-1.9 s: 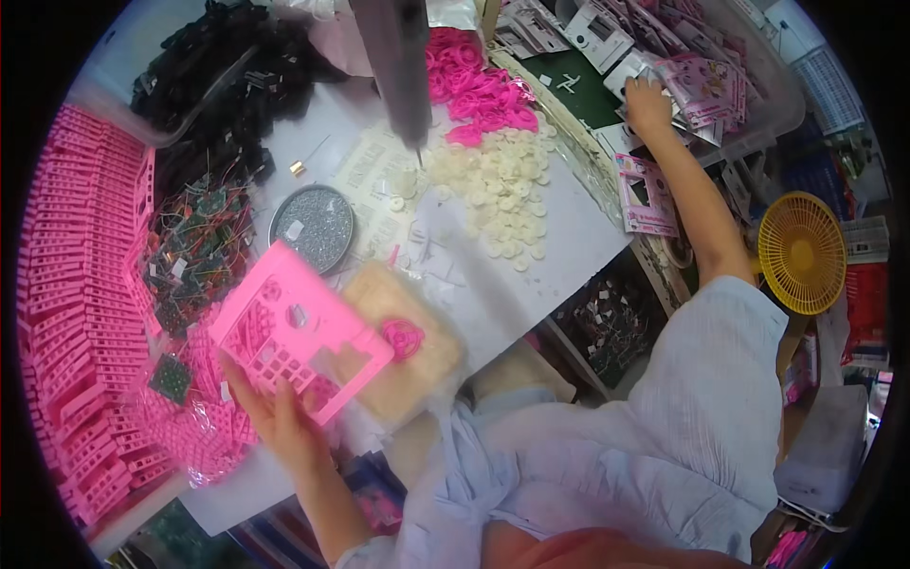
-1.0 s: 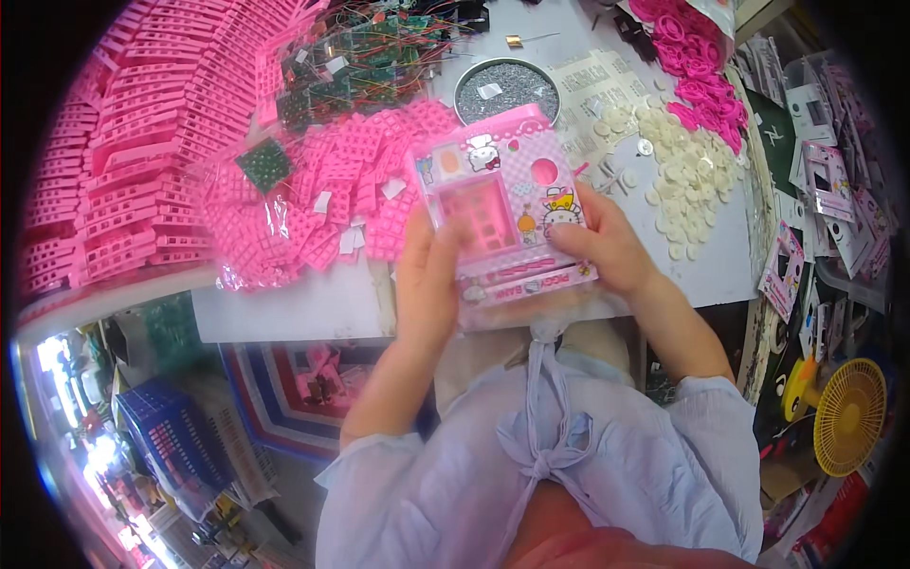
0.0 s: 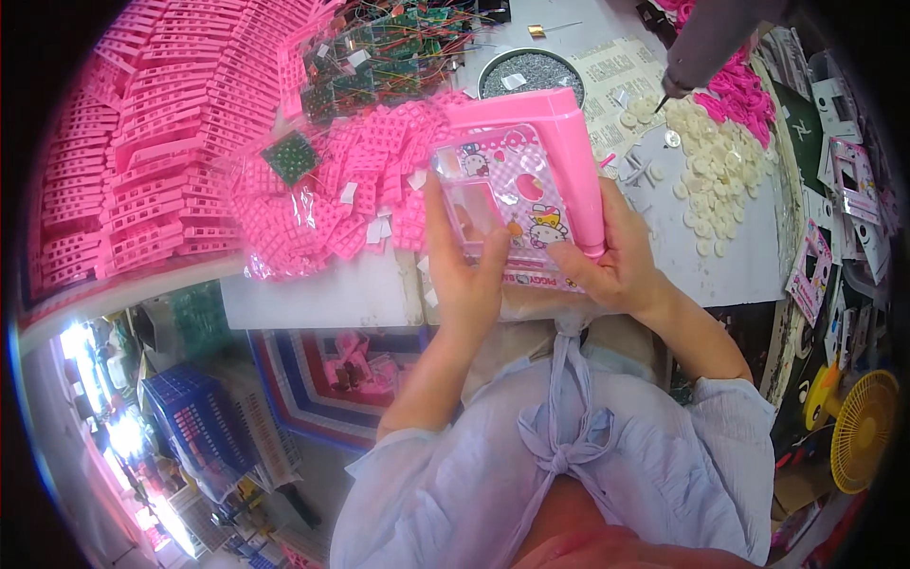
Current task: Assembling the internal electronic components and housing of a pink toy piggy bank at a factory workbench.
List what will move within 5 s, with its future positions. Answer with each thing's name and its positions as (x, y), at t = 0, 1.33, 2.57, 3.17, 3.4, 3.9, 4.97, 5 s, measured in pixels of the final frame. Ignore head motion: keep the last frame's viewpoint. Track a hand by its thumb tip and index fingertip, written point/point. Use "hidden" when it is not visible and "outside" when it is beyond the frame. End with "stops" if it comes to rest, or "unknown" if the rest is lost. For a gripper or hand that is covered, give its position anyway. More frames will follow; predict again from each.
pink plastic housing panel: (523, 182) (505, 164) (550, 228) stops
Hello Kitty printed face card: (506, 203) (500, 182) hidden hidden hidden hidden hidden hidden
left hand: (502, 230)/(432, 178) (359, 168)/(422, 160) (490, 272)/(518, 249) (542, 269)/(553, 253) (544, 267)/(556, 251) (548, 266)/(560, 250) (554, 261)/(558, 240) (554, 261)/(559, 240)
right hand: (550, 255)/(557, 176) (571, 241)/(558, 189) (591, 217)/(567, 179) (636, 112)/(633, 100) (626, 128)/(622, 119) (579, 231)/(581, 223) (593, 246)/(580, 231) (593, 246)/(580, 231)

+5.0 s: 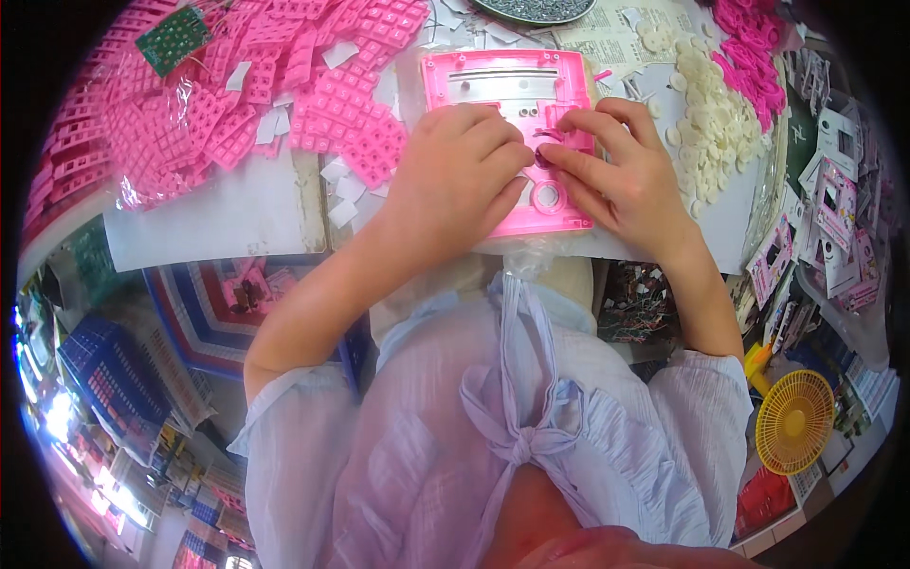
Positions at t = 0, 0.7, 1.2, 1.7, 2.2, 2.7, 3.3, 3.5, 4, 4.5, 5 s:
left hand: (512, 182)/(524, 157) (510, 180)/(526, 157) (523, 193)/(547, 157) (529, 198)/(551, 159) (531, 198)/(550, 157) (532, 197)/(551, 161) (492, 164)/(512, 131) (496, 170)/(517, 138) (504, 176)/(517, 153) (523, 220)/(545, 179) (517, 213)/(543, 168)
right hand: (564, 173)/(554, 151) (578, 170)/(568, 148) (633, 137)/(635, 126) (621, 137)/(631, 132) (619, 136)/(623, 133) (621, 138)/(624, 133) (563, 160)/(579, 154) (553, 150)/(565, 146) (556, 150)/(575, 140) (604, 156)/(615, 145) (633, 169)/(641, 164)

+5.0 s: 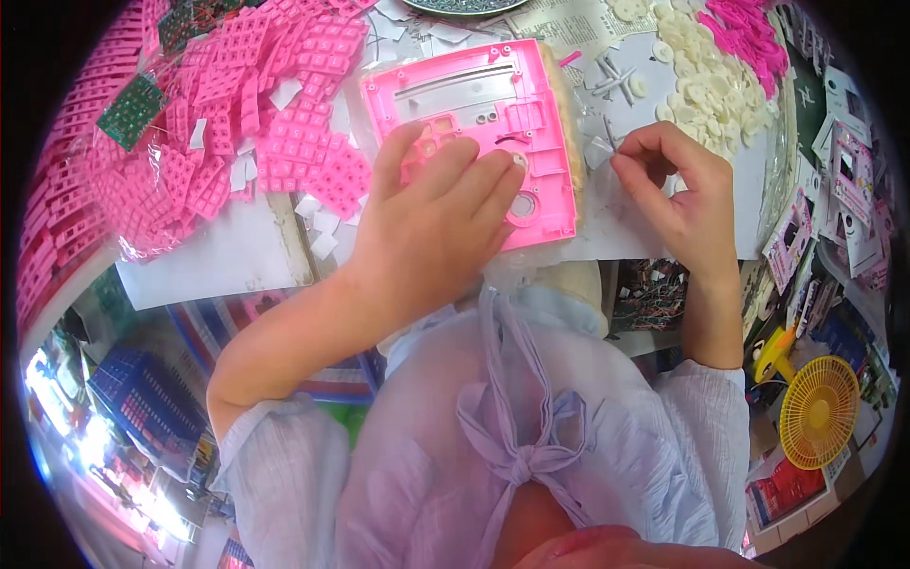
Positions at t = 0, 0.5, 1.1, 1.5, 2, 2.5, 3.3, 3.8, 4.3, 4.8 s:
gray electric screwdriver: hidden hidden outside outside (812, 192) (807, 253) (713, 111) hidden hidden hidden
pink button keypad: hidden hidden hidden hidden hidden hidden hidden (320, 15) (406, 191) (450, 169)
left hand: (496, 224)/(517, 174) (478, 210)/(510, 173) outside outside (523, 165)/(529, 150) (525, 214)/(523, 206) (511, 208)/(510, 173) (316, 24)/(303, 1) (393, 195)/(373, 189) (351, 214)/(304, 159)

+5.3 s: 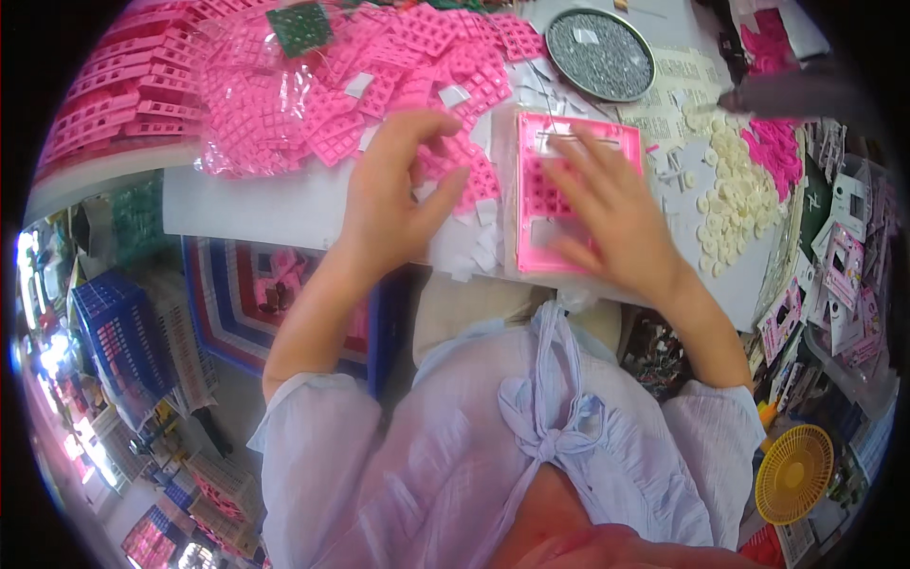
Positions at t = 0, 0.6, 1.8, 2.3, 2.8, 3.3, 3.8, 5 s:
green and brown circuit board with wires: (300, 28) (310, 32) (438, 53) (420, 121) (440, 114) (413, 110) (457, 139) (565, 180)
left hand: (454, 169)/(454, 127) (298, 11)/(273, 22) (407, 80)/(415, 66) (448, 164)/(433, 97) (435, 145)/(466, 108) (424, 132)/(440, 105) (476, 172)/(502, 116) (569, 220)/(587, 196)
right hand: (557, 236)/(549, 162) (539, 282)/(537, 182) (576, 117)/(548, 98) (602, 56)/(536, 54) (589, 57)/(568, 72) (614, 107)/(617, 86) (526, 74)/(495, 100) (650, 304)/(665, 283)

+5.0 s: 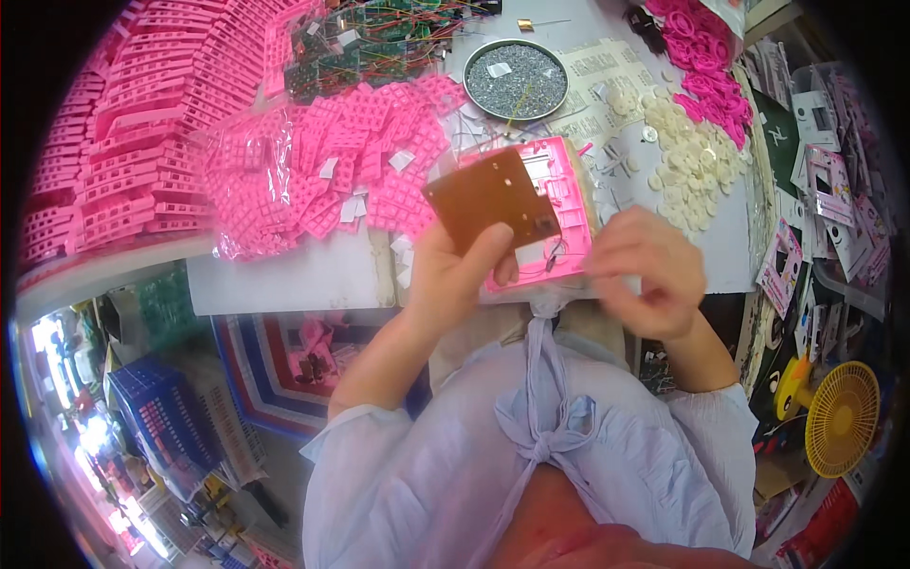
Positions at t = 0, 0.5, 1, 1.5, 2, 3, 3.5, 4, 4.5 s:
green and brown circuit board with wires: (492, 203) (583, 296) (537, 220) (550, 235) (553, 217) (517, 206) stops
left hand: (498, 235)/(512, 210) (547, 330)/(572, 303) (499, 294)/(513, 267) (482, 298)/(488, 255) (492, 305)/(502, 274) (487, 251)/(495, 226) (493, 244)/(502, 212) stops
right hand: (589, 285)/(592, 261) (563, 336)/(522, 271) (523, 217)/(507, 189) (523, 233)/(499, 193) (537, 215)/(522, 185) (533, 194)/(534, 166) (522, 258)/(542, 253) (543, 259)/(539, 223) (542, 253)/(545, 238)

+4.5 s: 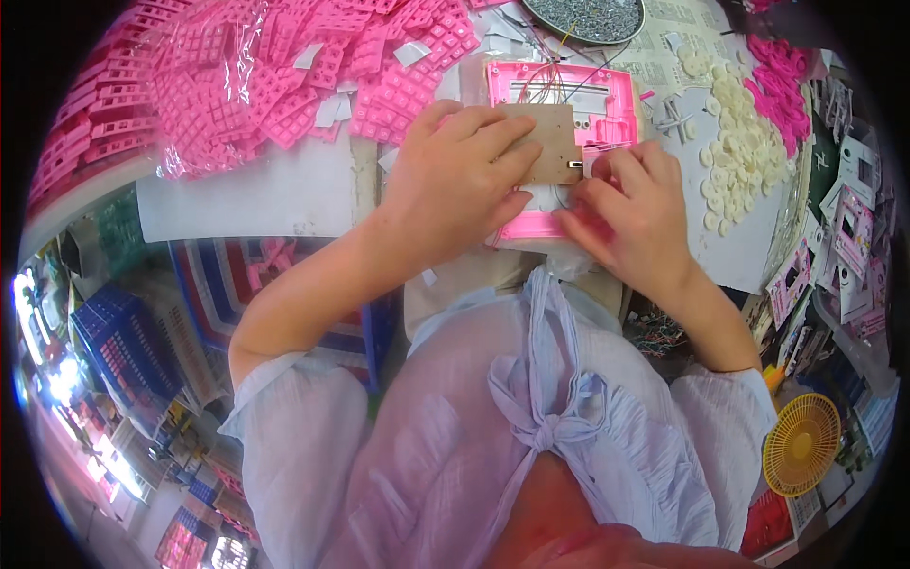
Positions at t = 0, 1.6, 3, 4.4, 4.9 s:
gray electric screwdriver: hidden hidden (770, 15) (858, 187) (824, 260)
left hand: (516, 184)/(536, 149) (510, 183)/(534, 153) outside (600, 147)/(587, 131) (576, 202)/(567, 190)
right hand: (574, 204)/(584, 188) (583, 211)/(571, 174) unknown

